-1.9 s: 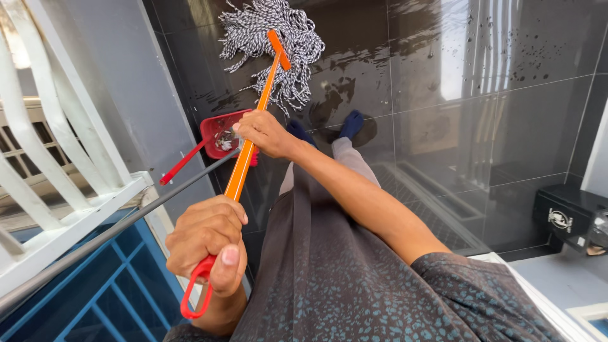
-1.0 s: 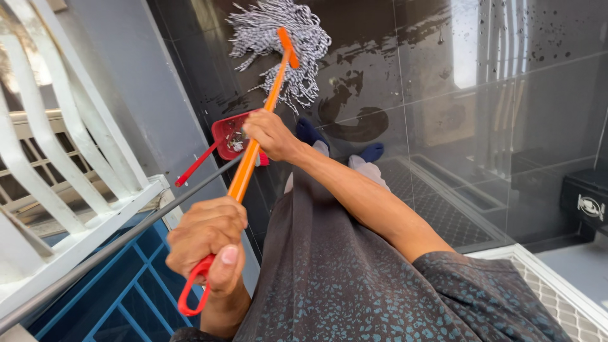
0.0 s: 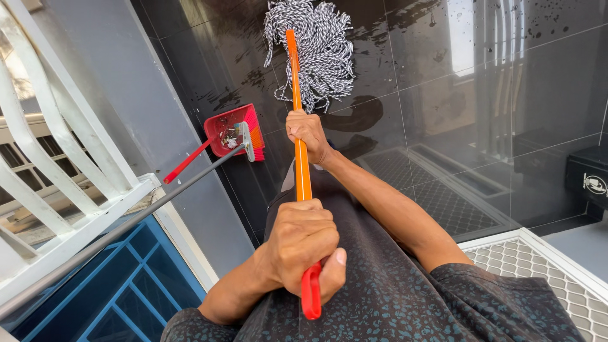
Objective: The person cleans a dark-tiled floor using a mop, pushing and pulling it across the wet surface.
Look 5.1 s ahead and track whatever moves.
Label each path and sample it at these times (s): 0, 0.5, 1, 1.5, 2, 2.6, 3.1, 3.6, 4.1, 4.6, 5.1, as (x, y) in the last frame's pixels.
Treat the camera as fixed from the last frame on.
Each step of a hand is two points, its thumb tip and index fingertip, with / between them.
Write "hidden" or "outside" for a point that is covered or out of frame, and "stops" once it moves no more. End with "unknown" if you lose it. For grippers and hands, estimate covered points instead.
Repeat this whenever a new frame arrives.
string mop with orange handle: (297, 105) (372, 159) (362, 161) (227, 118) (265, 108) (271, 128) (221, 91) (95, 89) (190, 92) (357, 141) (301, 87)
left hand: (337, 254)/(310, 257) (361, 283)/(333, 282) (343, 291)/(321, 292) (221, 261)/(198, 269) (224, 218)/(206, 224) (168, 282)/(181, 250) (176, 235)/(150, 239) (202, 237)/(171, 244) (167, 273)/(133, 271) (276, 182)/(261, 188) (281, 263)/(254, 263)
right hand: (285, 135)/(299, 134) (333, 173)/(346, 174) (325, 173)/(338, 177) (231, 149)/(243, 148) (265, 136)/(275, 136) (289, 136)/(297, 148) (252, 112)/(259, 123) (150, 112)/(159, 119) (215, 132)/(228, 130) (332, 145)/(335, 154) (279, 110)/(285, 119)

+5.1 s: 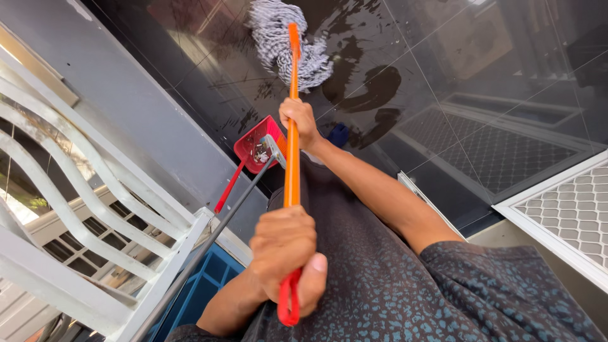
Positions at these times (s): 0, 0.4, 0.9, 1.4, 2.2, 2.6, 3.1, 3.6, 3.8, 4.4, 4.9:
string mop with orange handle: (294, 92) (288, 87) (290, 69) (288, 84) (349, 64) (363, 66) (331, 41) (238, 43) (250, 19) outside outside
left hand: (319, 266)/(294, 272) (269, 249)/(256, 254) (258, 219)/(243, 231) (261, 245)/(245, 249) (278, 178)/(277, 183) (291, 175)/(291, 183) (313, 174)/(310, 187) (253, 171)/(253, 191) (203, 161)/(212, 177) outside outside
right hand: (286, 118)/(295, 124) (265, 122)/(276, 121) (263, 106)/(273, 110) (264, 119)/(276, 119) (339, 84)/(330, 85) (337, 102)/(340, 98) (316, 81)/(318, 89) (243, 91)/(254, 100) (254, 84)/(265, 86) outside outside

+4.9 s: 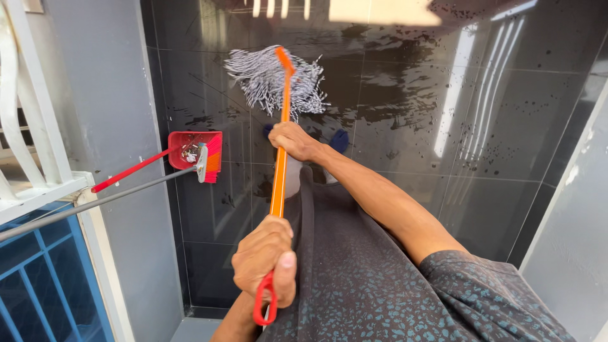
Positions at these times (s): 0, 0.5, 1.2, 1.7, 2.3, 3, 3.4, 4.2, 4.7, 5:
string mop with orange handle: (285, 116) (372, 54) (314, 86) (396, 5) (394, 60) (389, 8) (372, 45) (378, 22) (410, 62) (427, 148)
left hand: (290, 250)/(286, 263) (330, 141)/(334, 144) (301, 213)/(301, 233) (369, 179)/(372, 190) (409, 223)/(408, 228) (406, 89)/(407, 100) (409, 171)/(409, 170) (355, 131)/(367, 132) (426, 168)/(435, 172) (490, 275)/(492, 290)
right hand: (277, 143)/(282, 146) (372, 72)/(368, 72) (303, 126)/(310, 131) (368, 68)/(377, 68) (363, 118)/(373, 117) (382, 23)/(376, 20) (356, 91)/(350, 96) (359, 67)/(358, 65) (378, 102)/(374, 103) (386, 180)/(393, 180)

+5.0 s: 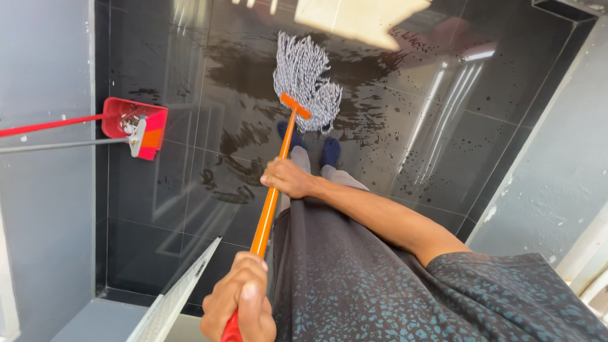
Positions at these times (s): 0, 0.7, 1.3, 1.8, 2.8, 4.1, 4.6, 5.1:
string mop with orange handle: (284, 152) (363, 77) (323, 123) (313, 143) (351, 126) (411, 120) (356, 122) (429, 138)
left hand: (252, 282)/(257, 297) (341, 165)/(347, 156) (293, 230)/(303, 234) (273, 268)/(271, 281) (331, 242)/(333, 247) (384, 210)/(375, 219) (432, 247)/(410, 260) (399, 221)/(387, 228)
right hand: (266, 180)/(278, 183) (357, 90)/(356, 88) (298, 151)/(312, 150) (290, 173)/(304, 174) (320, 155)/(330, 150) (373, 129)/(379, 131) (328, 136)/(333, 140) (379, 142)/(389, 150)

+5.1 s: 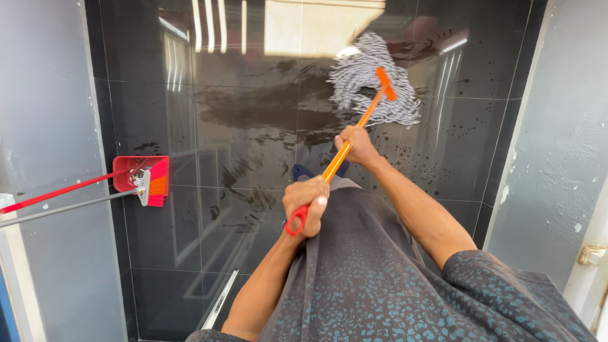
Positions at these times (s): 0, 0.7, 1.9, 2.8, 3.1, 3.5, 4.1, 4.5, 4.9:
string mop with orange handle: (363, 121) (325, 125) (387, 118) (304, 115) (366, 118) (428, 118) (331, 110) (367, 122) (422, 120)
left hand: (323, 196)/(318, 206) (347, 228)/(329, 244) (343, 191)/(333, 201) (352, 219)/(331, 233) (349, 208)/(340, 217) (397, 177)/(388, 185) (396, 215)/(376, 229) (361, 214)/(342, 222) (385, 185)/(376, 190)
right hand: (336, 137)/(347, 144) (302, 145)/(312, 149) (354, 132)/(362, 136) (288, 138)/(300, 140) (333, 141)/(345, 146) (388, 132)/(398, 139) (312, 129)/(323, 136) (330, 140)/(342, 147) (385, 132)/(393, 139)

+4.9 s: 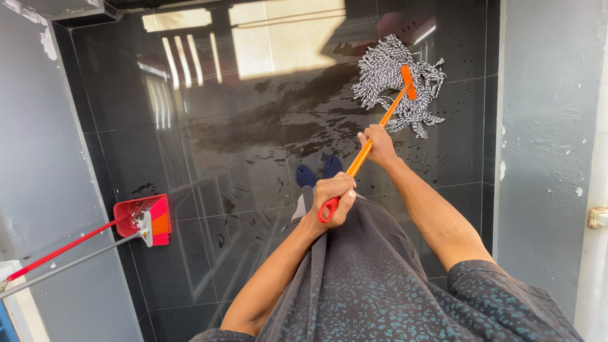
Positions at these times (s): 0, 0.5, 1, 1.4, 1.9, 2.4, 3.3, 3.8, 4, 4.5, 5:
string mop with orange handle: (384, 121) (312, 136) (303, 139) (405, 132) (379, 126) (359, 131) (375, 137) (319, 151) (351, 138) (469, 134) (403, 121)
left hand: (351, 192)/(345, 199) (362, 239)/(341, 253) (347, 247)/(325, 257) (370, 204)/(369, 207) (408, 222)/(388, 234) (392, 228)/(374, 241) (433, 235)/(413, 249) (444, 227)/(428, 238) (437, 243)/(416, 254) (435, 194)/(430, 202) (494, 232)/(473, 247)
right hand: (358, 136)/(368, 141) (302, 149)/(312, 157) (291, 159)/(306, 162) (369, 148)/(381, 152) (353, 139)/(357, 143) (328, 150)/(342, 152) (352, 149)/(354, 149) (317, 163)/(321, 164) (335, 158)/(341, 160) (415, 149)/(424, 156) (376, 139)/(378, 144)

